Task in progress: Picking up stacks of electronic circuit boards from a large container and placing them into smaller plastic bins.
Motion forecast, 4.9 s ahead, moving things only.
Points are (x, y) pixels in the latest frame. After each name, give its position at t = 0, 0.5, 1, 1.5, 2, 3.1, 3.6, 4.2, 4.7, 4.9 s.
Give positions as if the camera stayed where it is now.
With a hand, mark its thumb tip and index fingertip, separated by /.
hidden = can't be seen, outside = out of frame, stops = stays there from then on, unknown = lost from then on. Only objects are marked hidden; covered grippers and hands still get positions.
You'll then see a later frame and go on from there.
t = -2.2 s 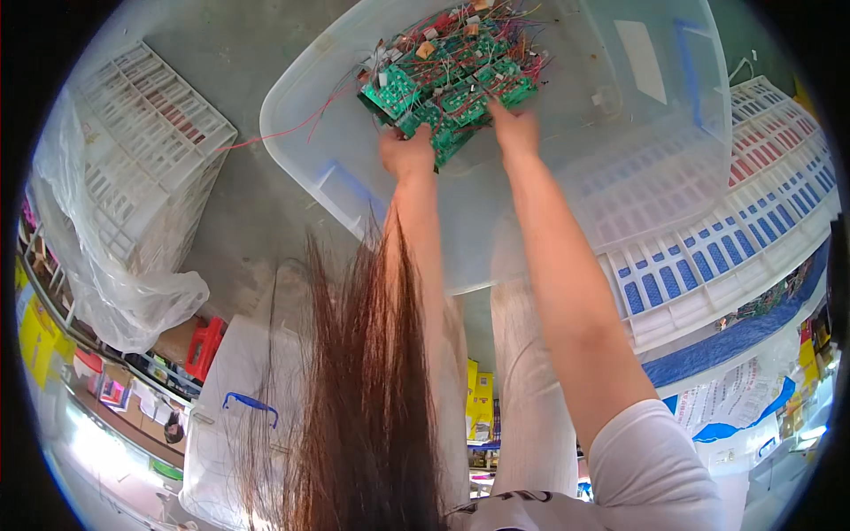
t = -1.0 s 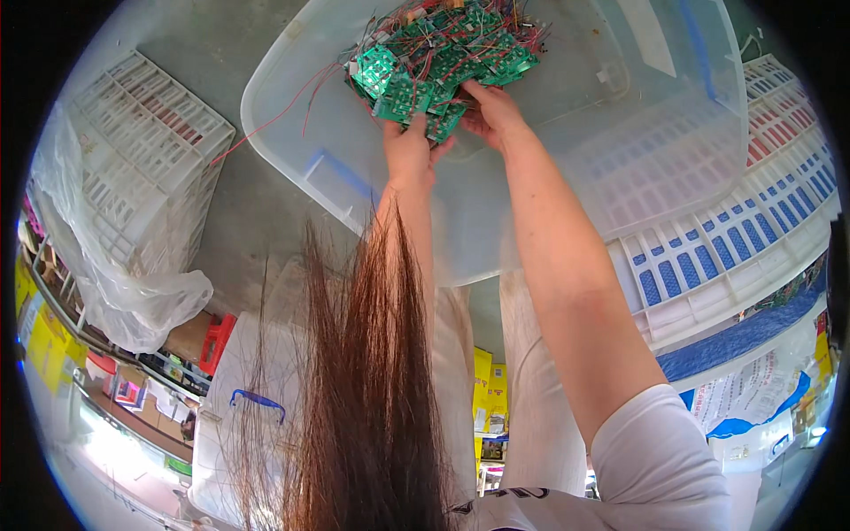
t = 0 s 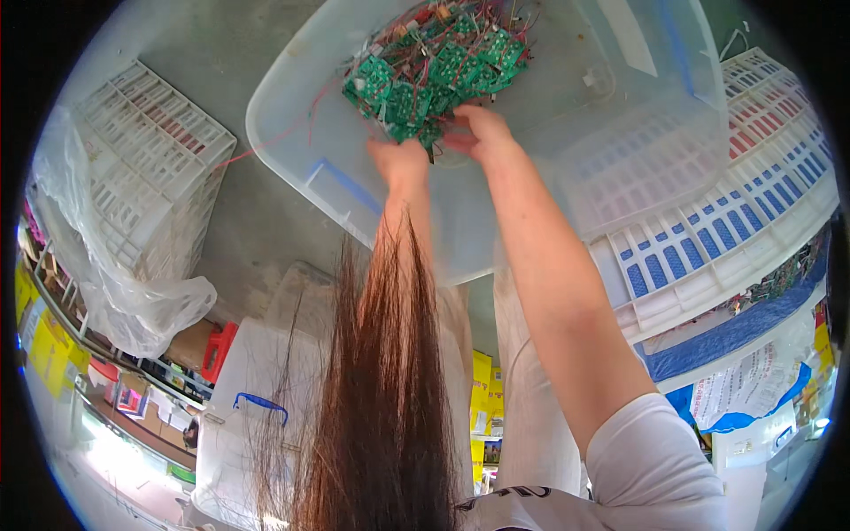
stack of green wired circuit boards: hidden hidden (779, 186) (779, 186) (783, 180) (774, 275) (746, 350) (793, 312) (769, 445) (648, 499)
left hand: (413, 134)/(376, 119) (409, 126)/(422, 89) (655, 348)/(666, 319) (735, 266)/(730, 244) (682, 271)/(676, 254) (776, 285)/(787, 247) (776, 346)/(769, 290) (789, 354)/(792, 296) (695, 512)/(757, 471) outside
right hand: (454, 108)/(456, 104) (453, 195)/(469, 157) (668, 323)/(667, 310) (770, 226)/(758, 215) (778, 207)/(770, 194) (752, 283)/(746, 272) (751, 330)/(751, 296) unknown

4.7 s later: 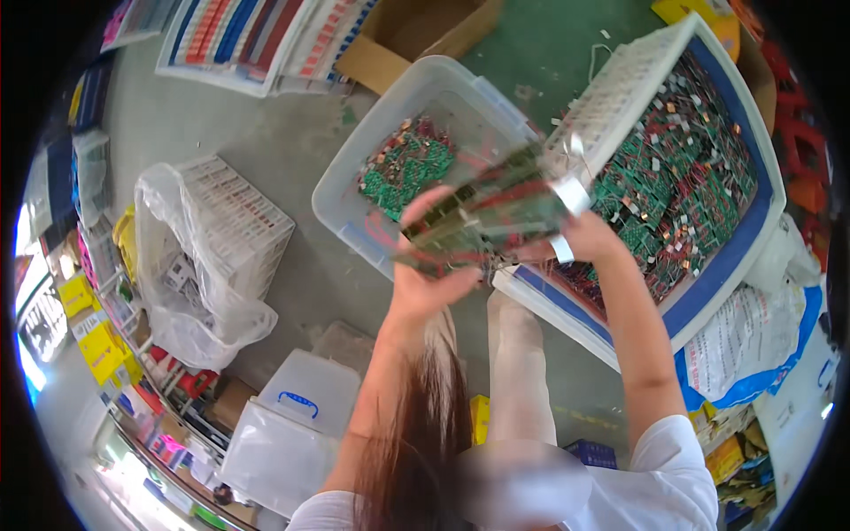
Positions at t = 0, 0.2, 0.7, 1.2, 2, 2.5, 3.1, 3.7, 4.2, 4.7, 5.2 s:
stack of green wired circuit boards: (489, 212) (427, 249) (341, 234) (353, 225) (337, 173) (360, 196) (394, 202) (425, 174) (404, 183) (392, 189) (397, 167)
left hand: (472, 264)/(442, 206) (422, 292)/(388, 234) (357, 256)/(349, 242) (338, 245)/(354, 222) (321, 194)/(324, 171) (251, 248)/(285, 210) (361, 206)/(353, 201) (387, 184)/(386, 186) (374, 194)/(371, 197) (370, 195)/(366, 199) (375, 183)/(372, 187)
right hand: (523, 258)/(521, 171) (483, 272)/(481, 200) (371, 248)/(371, 202) (347, 215)/(356, 182) (382, 173)/(397, 136) (405, 169)/(408, 141) (422, 175)/(430, 158) (432, 147)/(440, 136) (424, 174)/(428, 156) (415, 167)/(416, 139) (397, 191)/(386, 170)

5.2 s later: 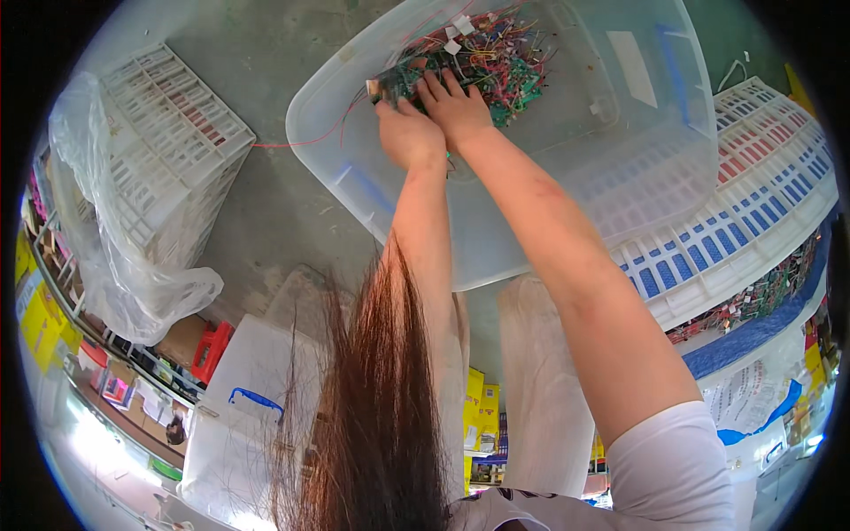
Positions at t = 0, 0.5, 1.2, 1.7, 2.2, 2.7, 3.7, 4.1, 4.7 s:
stack of green wired circuit boards: (445, 82) (449, 87) (464, 93) stops
stack of green wired circuit boards: hidden hidden hidden (764, 283) (764, 283) (757, 271) (770, 338) (764, 284) (766, 238)
left hand: (406, 101)/(395, 105) (426, 115)/(400, 112) (481, 161)/(441, 115) (521, 187)/(512, 125) (677, 360)/(687, 339) (635, 331)/(637, 318) (707, 369)/(711, 358) (706, 358)/(699, 340) (746, 243)/(736, 235)
right hand: (434, 119)/(422, 81) (440, 120)/(433, 87) (554, 99)/(540, 69) (691, 333)/(690, 320) (758, 262)/(753, 254) (758, 281)/(781, 269) (775, 357)/(776, 339) (761, 314)/(758, 301) (752, 285)/(752, 275)

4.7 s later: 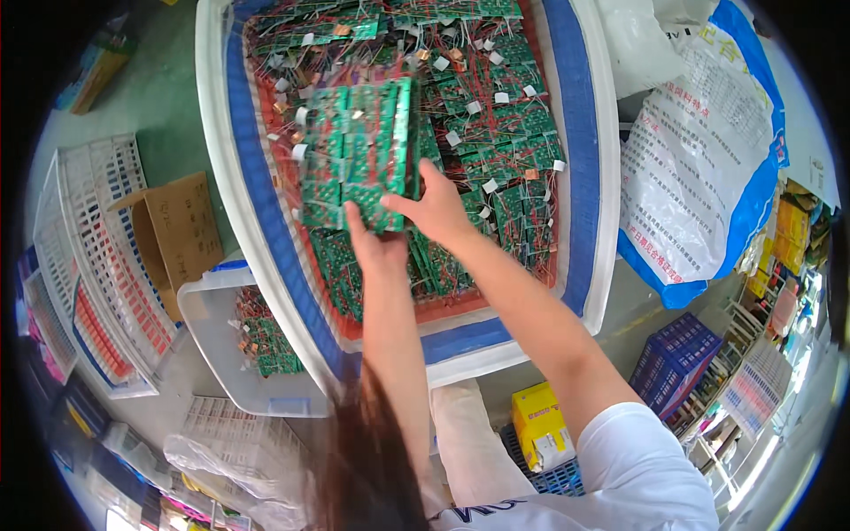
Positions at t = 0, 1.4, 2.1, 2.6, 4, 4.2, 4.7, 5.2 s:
stack of green wired circuit boards: (359, 153) (326, 385) (256, 454) (260, 446) (252, 432) (258, 424) (270, 376) (273, 360)
left hand: (347, 205)/(364, 193) (309, 418)/(290, 374) (258, 472)/(256, 450) (269, 452)/(260, 449) (250, 447)/(251, 436) (252, 436)/(252, 422) (262, 390)/(264, 384) (267, 376)/(268, 372)
right hand: (391, 201)/(403, 177) (317, 341)/(255, 264) (264, 457)/(246, 420) (267, 443)/(246, 419) (207, 394)/(203, 376) (232, 386)/(233, 372) (253, 348)/(247, 335) (252, 337)/(240, 320)

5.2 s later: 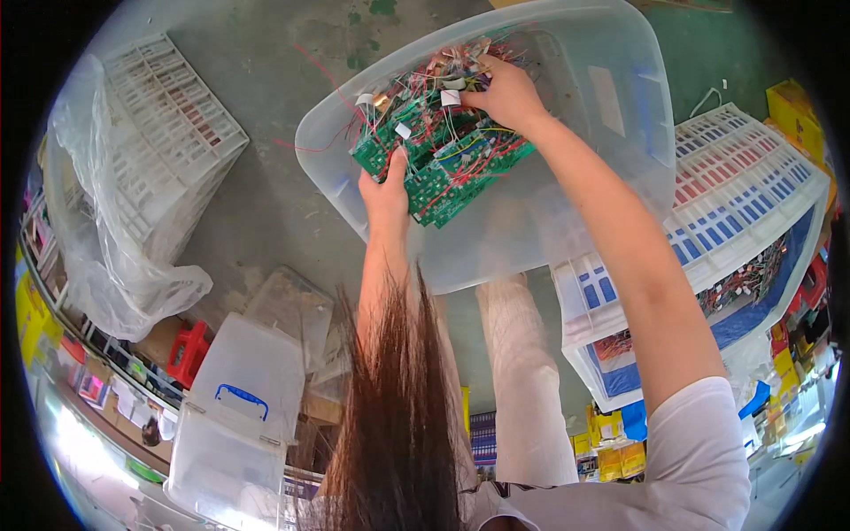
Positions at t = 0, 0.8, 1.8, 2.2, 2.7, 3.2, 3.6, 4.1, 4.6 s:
stack of green wired circuit boards: (441, 153) (435, 137) (433, 119) (431, 118) (427, 123) (418, 131) (425, 132) (427, 129) (473, 120)
left hand: (396, 151)/(390, 144) (397, 137)/(384, 128) (413, 120)/(394, 121) (411, 123)/(392, 125) (399, 125)/(393, 126) (420, 169)/(388, 156) (413, 164)/(384, 159) (408, 156)/(370, 144) (442, 222)/(435, 193)
right hand: (462, 98)/(473, 65) (484, 126)/(483, 95) (437, 138)/(489, 87) (420, 112)/(488, 85) (412, 119)/(482, 83) (431, 140)/(480, 89) (459, 134)/(494, 86) (520, 146)/(542, 143) (525, 288)/(538, 247)

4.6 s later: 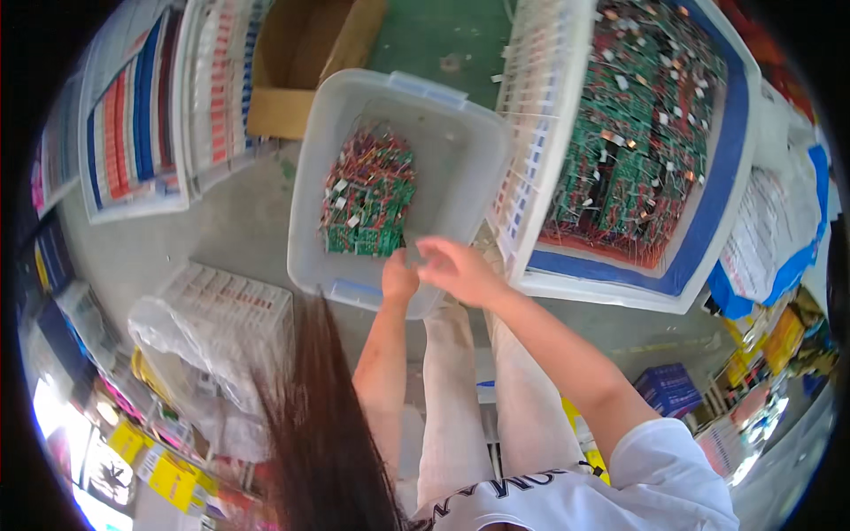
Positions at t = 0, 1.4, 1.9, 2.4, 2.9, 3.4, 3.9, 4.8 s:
stack of green wired circuit boards: hidden outside outside outside (644, 33) (639, 14) (641, 10) (646, 10)
left hand: (414, 264)/(399, 250) (557, 156)/(533, 107) (556, 142)/(539, 106) (555, 146)/(540, 115) (602, 101)/(569, 42) (658, 11)/outside outside outside
right hand: (425, 273)/(426, 242) (659, 95)/(649, 93) (657, 17)/(650, 21) (651, 13)/(642, 14) (670, 72)/(658, 66) (666, 48)/(656, 38) (696, 58)/(678, 51) (675, 12)/(666, 11)

